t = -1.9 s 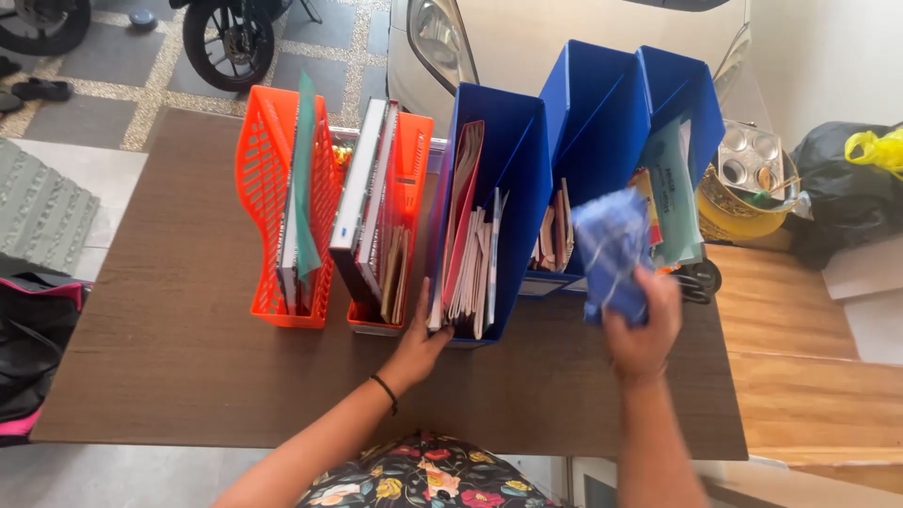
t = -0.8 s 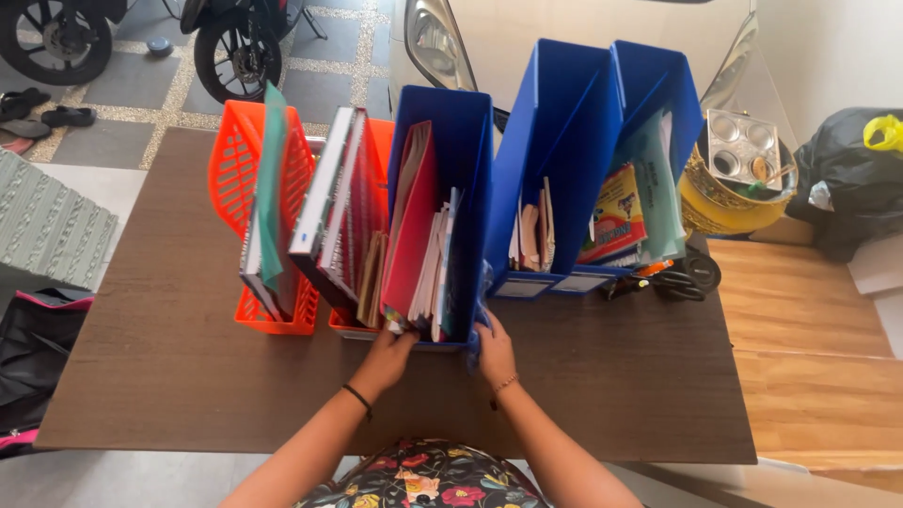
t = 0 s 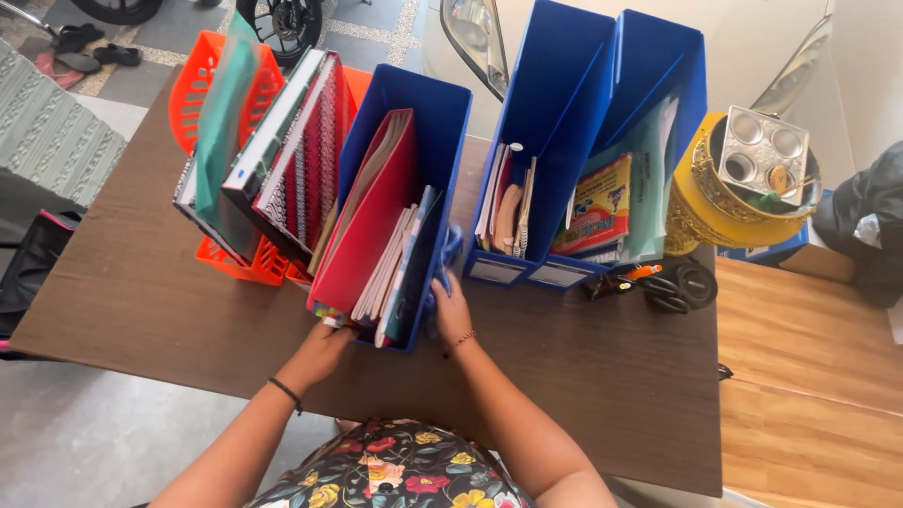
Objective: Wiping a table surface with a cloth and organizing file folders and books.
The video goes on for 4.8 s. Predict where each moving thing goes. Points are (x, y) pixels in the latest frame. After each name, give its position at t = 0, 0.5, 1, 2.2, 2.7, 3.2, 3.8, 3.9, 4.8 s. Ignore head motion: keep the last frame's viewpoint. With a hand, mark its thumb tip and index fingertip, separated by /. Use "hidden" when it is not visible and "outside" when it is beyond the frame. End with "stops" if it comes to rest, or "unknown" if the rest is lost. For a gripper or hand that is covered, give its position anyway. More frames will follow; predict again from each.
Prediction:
blue plaid cloth: (446, 268) (446, 267) (443, 288) (354, 384) (309, 302) (321, 243) (351, 244) (352, 283) (398, 380)
blue file holder with red folder and papers: (391, 212) (387, 211) (398, 211) (379, 203) (379, 203) (402, 201) (412, 200) (411, 200) (398, 206)
left hand: (350, 330)/(363, 321) (351, 327)/(360, 321) (372, 323)/(372, 298) (331, 396)/(346, 367) (291, 293)/(285, 272) (319, 260)/(296, 217) (347, 272)/(334, 240) (352, 309)/(346, 281) (341, 375)/(355, 358)
right hand: (434, 276)/(443, 264) (421, 312)/(439, 281) (396, 344)/(436, 287) (361, 401)/(370, 378) (459, 352)/(476, 329) (441, 343)/(467, 321) (434, 346)/(465, 318) (430, 343)/(460, 315) (399, 384)/(432, 370)

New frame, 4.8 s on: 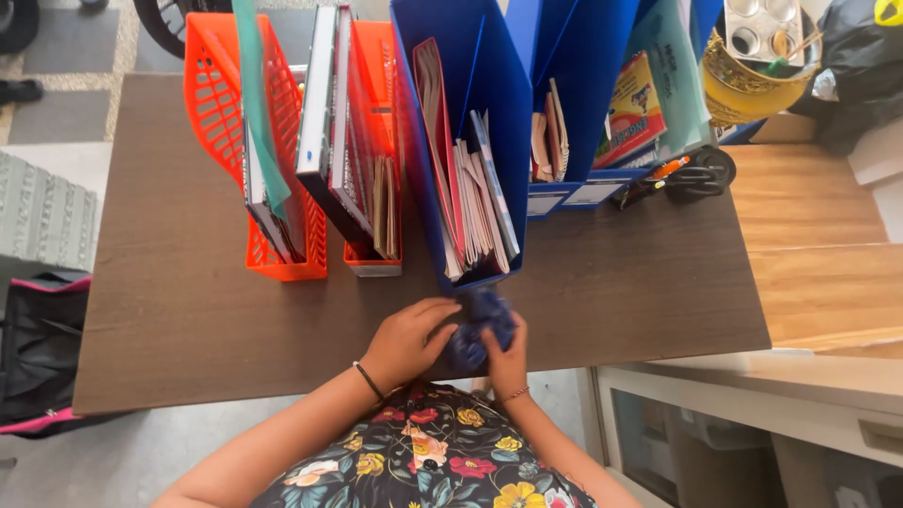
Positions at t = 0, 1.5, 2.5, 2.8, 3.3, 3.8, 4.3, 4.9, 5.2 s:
blue plaid cloth: (481, 325) (484, 317) (501, 213) (491, 266) (487, 294) (497, 292) (560, 255) (546, 234) (543, 235)
blue file holder with red folder and papers: (463, 148) (449, 153) stops
left hand: (454, 327)/(460, 308) (428, 291)/(434, 292) (429, 295)/(437, 292) (430, 292)/(439, 289) (432, 293)/(441, 292) (434, 291)/(441, 289) (431, 293)/(439, 291) stops
right hand: (485, 328)/(509, 307) (500, 247)/(490, 242) (491, 207)/(491, 176) (491, 266)/(492, 235) (489, 273)/(486, 248) (493, 278)/(490, 255) (549, 236)/(545, 219) (547, 222)/(542, 208) (542, 218)/(537, 205)

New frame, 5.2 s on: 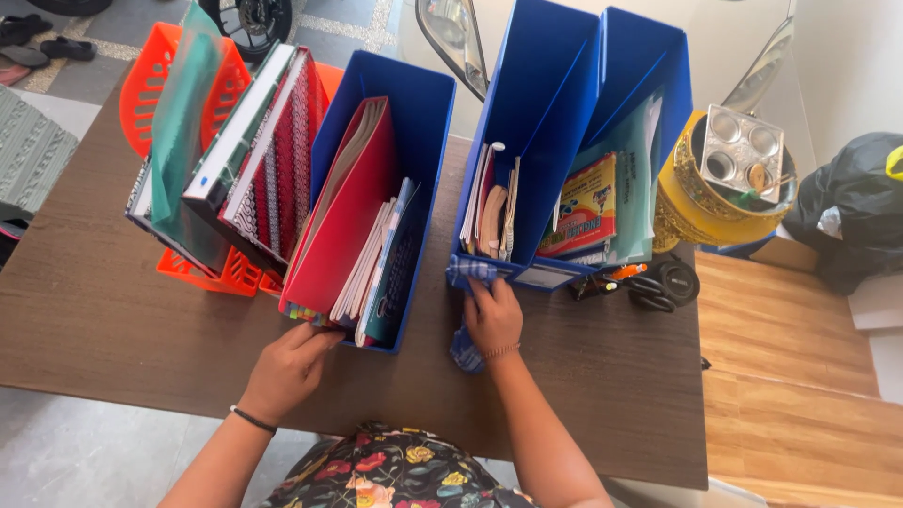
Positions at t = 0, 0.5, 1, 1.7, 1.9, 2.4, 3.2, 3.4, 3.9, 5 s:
blue plaid cloth: (468, 310) (536, 337) (422, 378) (440, 360) (564, 371) (541, 378) (380, 375) (324, 368) (306, 349) (302, 343)
blue file holder with red folder and papers: (370, 207) (369, 205) (393, 181) (420, 135) (414, 146) stops
left hand: (323, 346)/(338, 337) (351, 346)/(340, 340) (373, 314)/(362, 307) (398, 255)/(386, 251) (397, 255)/(383, 250) (386, 330)/(395, 302) (208, 314)/(136, 276) (196, 304)/(128, 253) (208, 282)/(186, 271) (193, 267)/(169, 264)
right hand: (472, 292)/(470, 278) (538, 311)/(542, 295) (404, 348)/(421, 305) (424, 373)/(419, 347) (551, 349)/(563, 333) (521, 358)/(531, 341) (377, 373)/(373, 352) (312, 373)/(306, 349) (291, 363)/(287, 341) (283, 338)/(284, 318)

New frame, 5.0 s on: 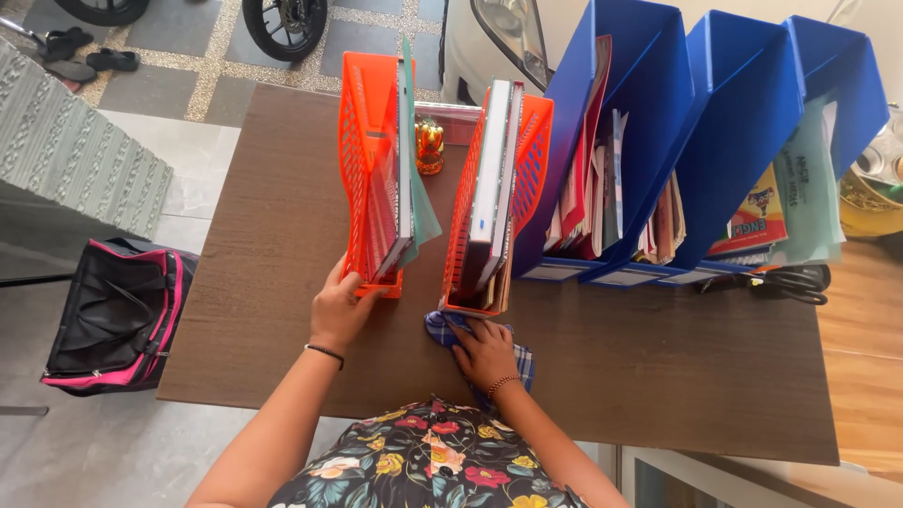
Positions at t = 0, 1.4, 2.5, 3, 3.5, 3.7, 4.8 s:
blue plaid cloth: (473, 350) (603, 390) (707, 392) (498, 382) (327, 385) (321, 333) (280, 149)
left hand: (387, 288)/(364, 287) (374, 289)/(356, 251) (515, 397)/(517, 367) (550, 420)/(543, 370) (376, 352)/(343, 338) (365, 345)/(323, 306) (326, 171)/(301, 139)
right hand: (453, 346)/(451, 327) (589, 361)/(610, 347) (692, 360)/(721, 351) (571, 369)/(569, 343) (562, 381)/(564, 350) (558, 377)/(562, 345) (549, 362)/(565, 330)

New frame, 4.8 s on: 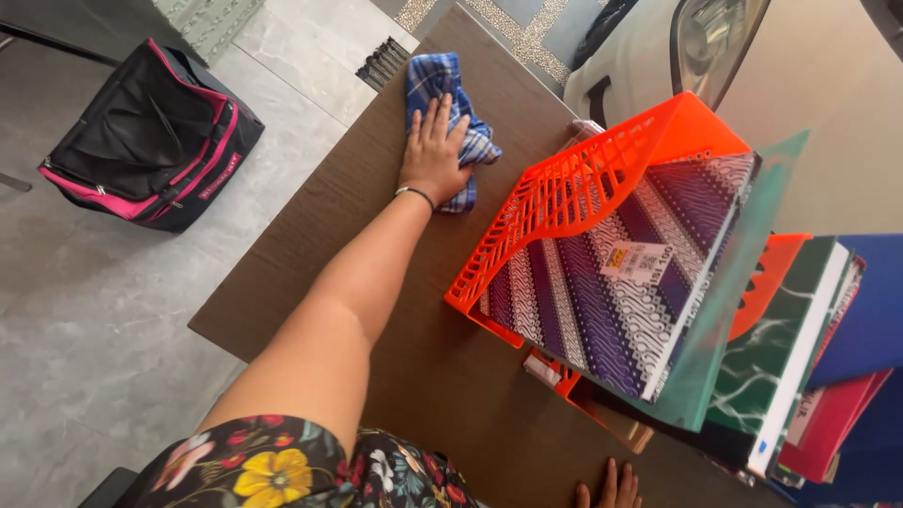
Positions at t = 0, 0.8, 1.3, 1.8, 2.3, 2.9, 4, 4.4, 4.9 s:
blue plaid cloth: (447, 124) (486, 408) (575, 463) (627, 490) (608, 494) (633, 495) stops
purple patterned hardcover book: (621, 275) (621, 275) (621, 275) (621, 275) (621, 275) (621, 275) (571, 213) (561, 200) (562, 269)
translucent green plastic folder: (734, 289) (734, 289) (734, 289) (734, 289) (734, 289) (734, 289) (627, 221) (606, 204) (631, 237)
left hand: (473, 165)/(468, 116) (484, 458)/(506, 413) outside/(593, 470) (543, 490)/(558, 458) (510, 473)/(519, 447) (573, 366)/(539, 284) (518, 314)/(500, 284) (504, 308)/(484, 287) (511, 348)/(484, 305)
right hand: (581, 481)/(613, 459) (590, 490)/(620, 468) outside/(617, 490) (622, 492)/(644, 476) (607, 500)/(620, 477) (570, 492)/(576, 467) (528, 498)/(528, 472) (627, 507)/(631, 494) outside

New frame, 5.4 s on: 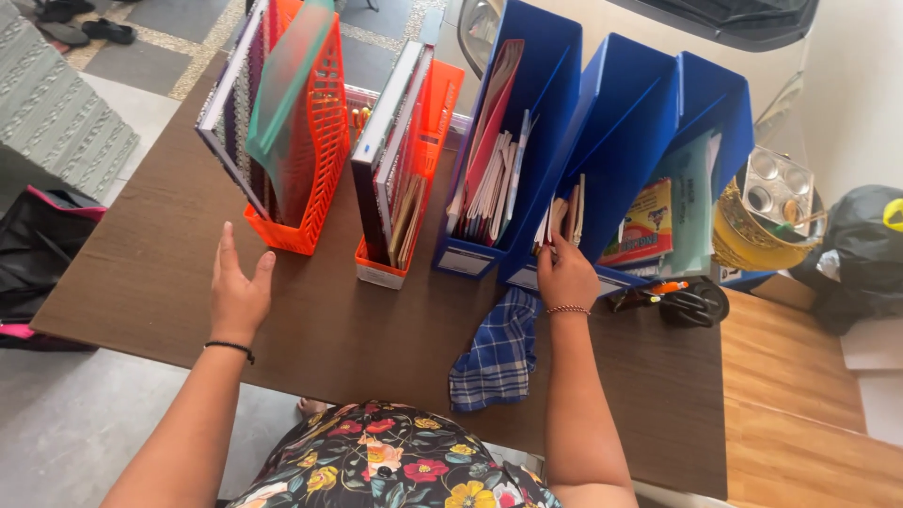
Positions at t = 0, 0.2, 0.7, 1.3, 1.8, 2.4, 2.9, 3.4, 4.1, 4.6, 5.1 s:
small red notebook: (545, 226) (544, 224) (570, 209) (455, 351) (371, 357) (335, 280) (272, 145) (290, 170) stops
purple patterned hardcover book: (237, 113) (237, 113) (237, 113) (237, 113) (237, 113) (240, 87) (225, 74) (230, 70) (243, 103) (228, 88) (233, 87)
translucent green plastic folder: (289, 99) (289, 99) (289, 99) (289, 99) (289, 99) (289, 99) (289, 99) (272, 100) (272, 84) (264, 80) (270, 92)
left hand: (270, 254)/(227, 222) (273, 256)/(229, 227) (274, 272)/(244, 242) (407, 401)/(422, 362) (276, 280)/(198, 231) (260, 178)/(243, 141) (247, 171)/(236, 135) (249, 177)/(236, 136) (276, 192)/(265, 188) (269, 194)/(254, 203) (272, 194)/(257, 203)
right hand: (544, 248)/(550, 235) (544, 247)/(550, 236) (589, 250)/(588, 237) (533, 356)/(521, 341) (389, 383)/(381, 374) (332, 321)/(346, 296) (251, 176)/(242, 164) (258, 168)/(266, 139) (250, 208)/(265, 173) (463, 325)/(456, 314) (490, 229)/(514, 206)

